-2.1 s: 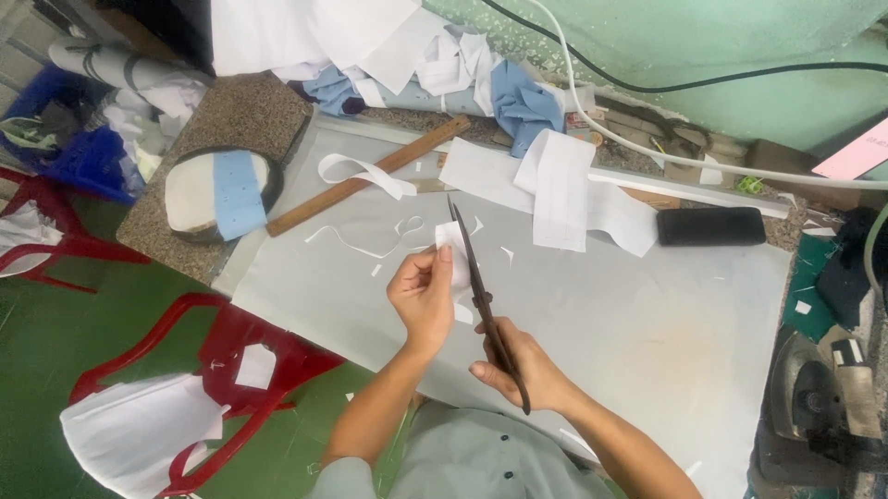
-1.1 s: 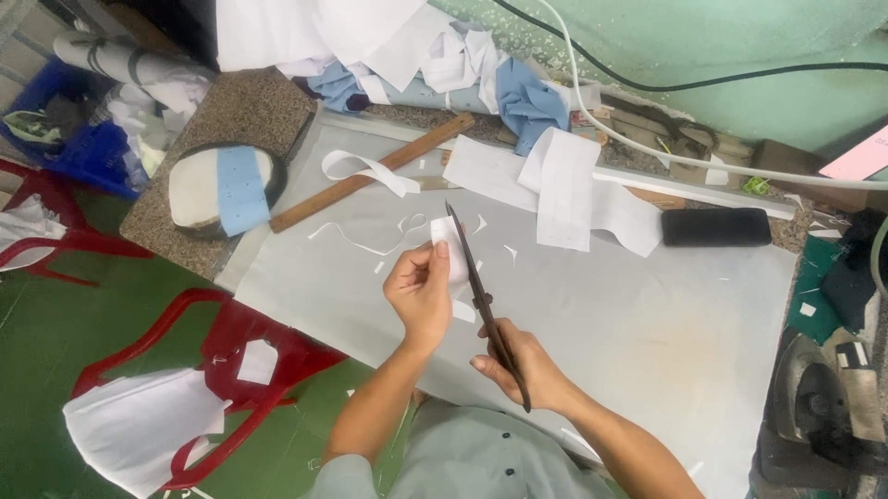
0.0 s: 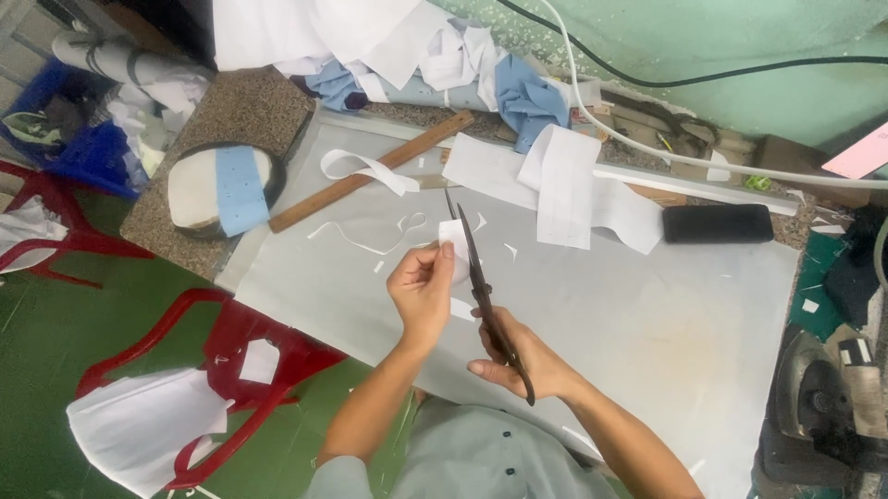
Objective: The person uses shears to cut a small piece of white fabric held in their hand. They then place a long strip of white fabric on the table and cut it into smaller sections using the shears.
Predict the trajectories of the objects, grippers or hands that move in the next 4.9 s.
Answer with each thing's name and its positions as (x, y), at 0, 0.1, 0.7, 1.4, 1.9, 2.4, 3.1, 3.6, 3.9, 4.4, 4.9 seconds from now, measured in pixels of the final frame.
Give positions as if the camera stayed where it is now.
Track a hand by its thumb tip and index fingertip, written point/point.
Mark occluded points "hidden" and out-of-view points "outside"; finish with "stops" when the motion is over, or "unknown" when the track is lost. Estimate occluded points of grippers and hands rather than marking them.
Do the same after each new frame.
right hand: (471, 368)/(473, 325) (472, 365)/(474, 326) (474, 360)/(478, 333) (478, 354)/(484, 334) (480, 352)/(485, 334) (483, 350)/(487, 333) (486, 348)/(490, 335) (488, 347)/(492, 337) stops

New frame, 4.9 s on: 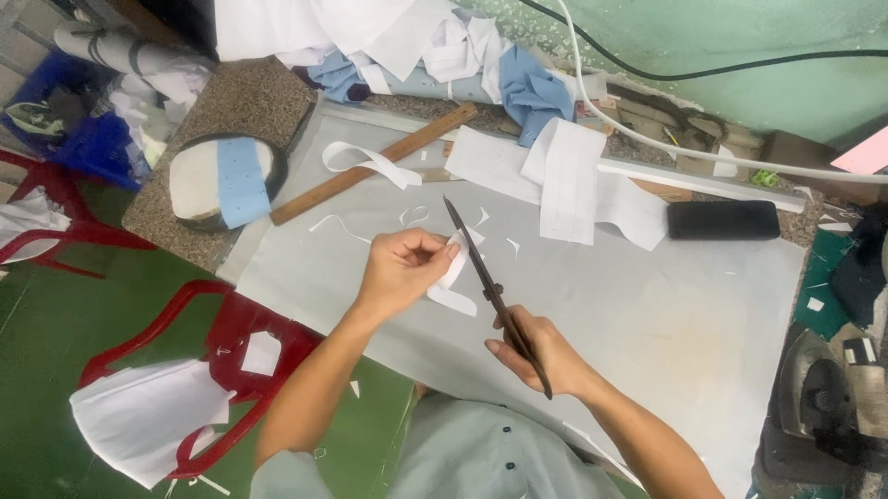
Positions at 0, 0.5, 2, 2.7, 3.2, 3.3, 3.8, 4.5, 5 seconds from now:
large dark metal shears: (493, 291) (492, 292) (519, 250) (395, 173) (393, 215) (427, 245) (491, 256) (494, 256) (509, 280)
folded white fabric strip: (452, 272) (449, 272) (437, 300) (454, 299) (437, 291) (443, 296) stops
left hand: (453, 252)/(449, 254) (452, 254)/(448, 254) (420, 249)/(433, 252) (511, 368)/(521, 363) (480, 351)/(476, 352) (482, 347)/(466, 325) (509, 471)/(510, 449) (485, 341)/(466, 304) (503, 366)/(488, 324)
right hand: (494, 346)/(496, 337) (495, 348)/(497, 338) (514, 317)/(523, 289) (405, 232)/(415, 202) (403, 258)/(410, 230) (437, 285)/(442, 260) (498, 294)/(516, 282) (493, 293)/(513, 280) (511, 316)/(529, 307)

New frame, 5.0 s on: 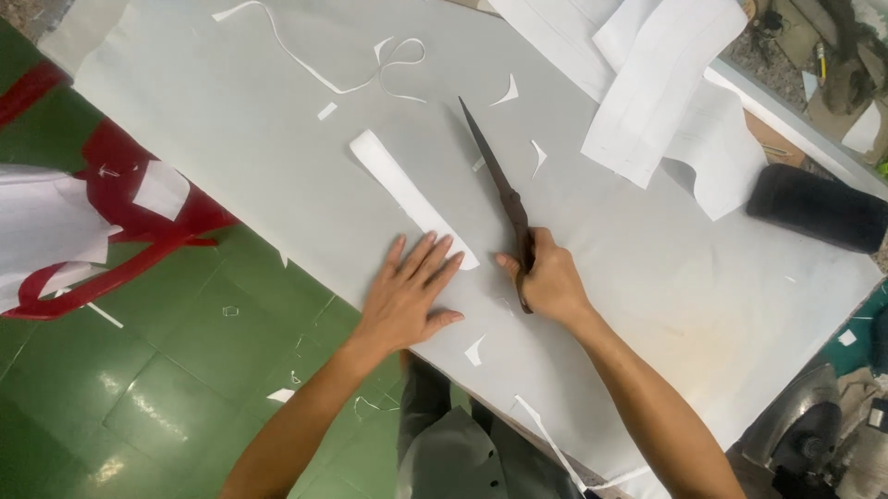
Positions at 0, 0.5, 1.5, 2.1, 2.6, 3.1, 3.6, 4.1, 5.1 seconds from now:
large dark metal shears: (512, 202) (504, 203) (544, 360) (516, 334) (519, 333) (521, 334) (522, 334) (523, 334) (525, 325)
right hand: (499, 255)/(525, 246) (485, 254)/(516, 244) (558, 419)/(550, 415) (523, 392)/(519, 383) (526, 389)/(525, 385) (530, 390)/(531, 388) (532, 391)/(532, 387) (531, 390)/(533, 387) (537, 379)/(539, 375)

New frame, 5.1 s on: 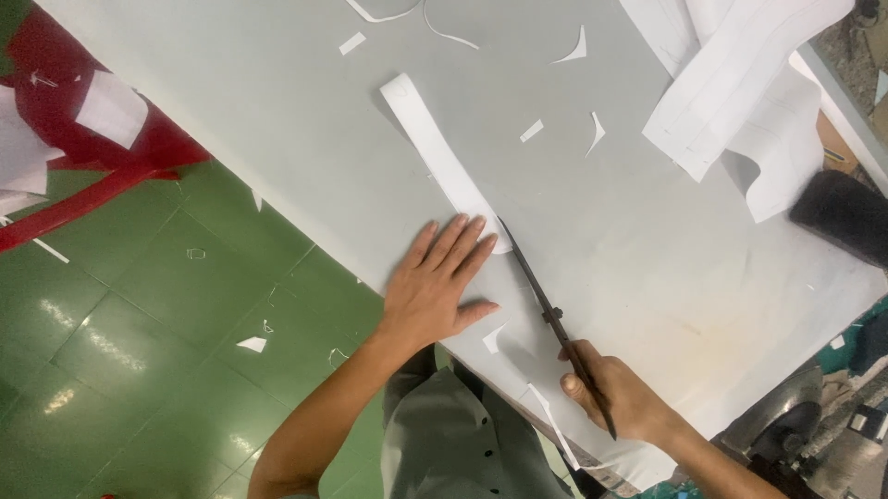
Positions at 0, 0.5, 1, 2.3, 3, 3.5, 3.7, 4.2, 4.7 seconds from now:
large dark metal shears: (551, 316) (555, 313) (557, 312) (549, 295) (542, 289) (537, 278) (535, 277) (541, 270) (543, 176)
right hand: (565, 378)/(557, 367) (569, 375)/(565, 368) (573, 373)/(565, 363) (568, 355)/(563, 349) (559, 348)/(564, 352) (546, 330)/(556, 331) (543, 329)/(555, 330) (547, 329)/(557, 322) (518, 240)/(549, 227)

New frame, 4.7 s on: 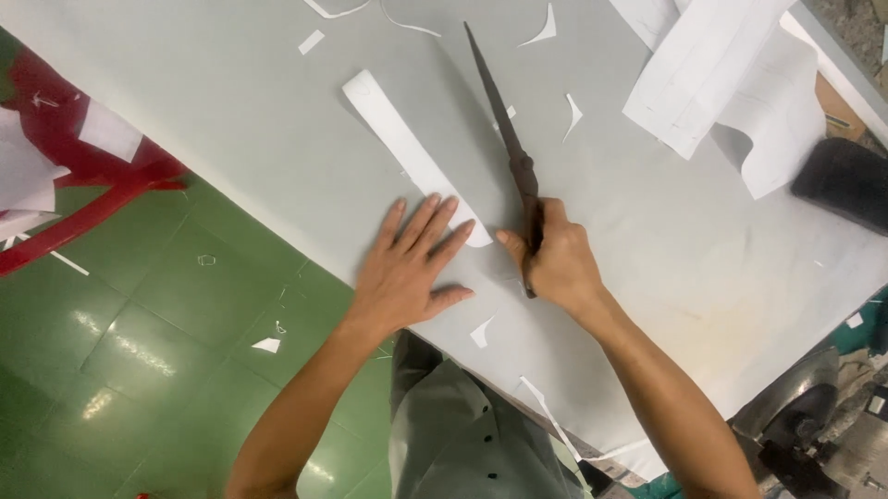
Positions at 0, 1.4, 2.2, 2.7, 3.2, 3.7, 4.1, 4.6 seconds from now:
large dark metal shears: (522, 165) (517, 169) (519, 171) (558, 342) (540, 334) (535, 326) stops
left hand: (476, 292)/(475, 223) (467, 273)/(454, 202) (479, 300)/(471, 232) stops
right hand: (499, 232)/(533, 217) (488, 239)/(532, 218) (489, 240)/(530, 222) (569, 415)/(568, 386) (550, 395)/(540, 385) (542, 389)/(536, 377) (542, 389)/(538, 377) (549, 389)/(545, 384)

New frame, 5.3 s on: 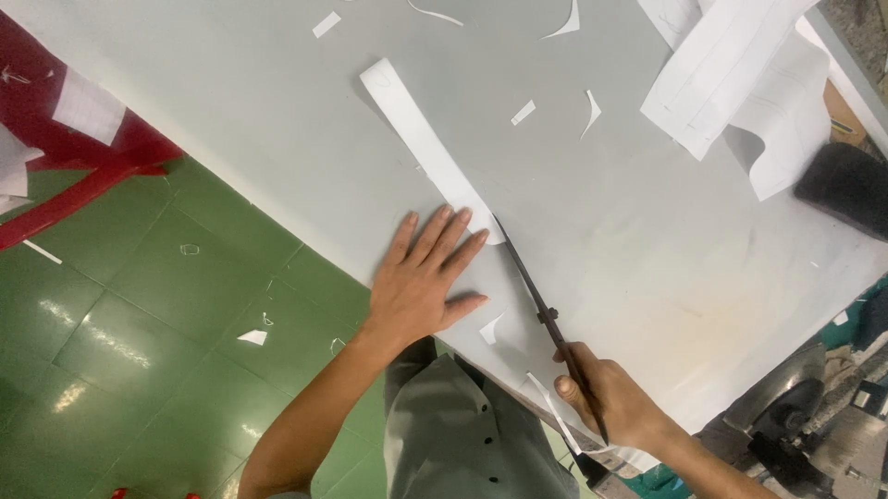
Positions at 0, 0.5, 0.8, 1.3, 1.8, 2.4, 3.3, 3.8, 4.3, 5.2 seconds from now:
large dark metal shears: (547, 316) (549, 316) (550, 315) (546, 304) (549, 302) (546, 296) (613, 207) (611, 208) (615, 205) (637, 213)
folded white fabric strip: (430, 154) (430, 154) (430, 154) (430, 154) (430, 154) (430, 154) (379, 214) (460, 182) (447, 171) (465, 92)
left hand: (491, 296)/(486, 230) (491, 294)/(486, 228) (491, 296)/(485, 229) (491, 294)/(479, 224) (491, 293)/(479, 223) (490, 294)/(475, 221) (466, 229)/(463, 212) (521, 277)/(520, 241) (495, 280)/(498, 218) (480, 107)/(467, 95)
right hand: (560, 380)/(551, 369) (560, 380)/(554, 371) (567, 377)/(557, 367) (560, 370)/(557, 357) (563, 365)/(563, 359) (559, 361)/(558, 348) (577, 268)/(615, 259) (578, 267)/(610, 262) (580, 266)/(613, 258) (592, 260)/(621, 258)

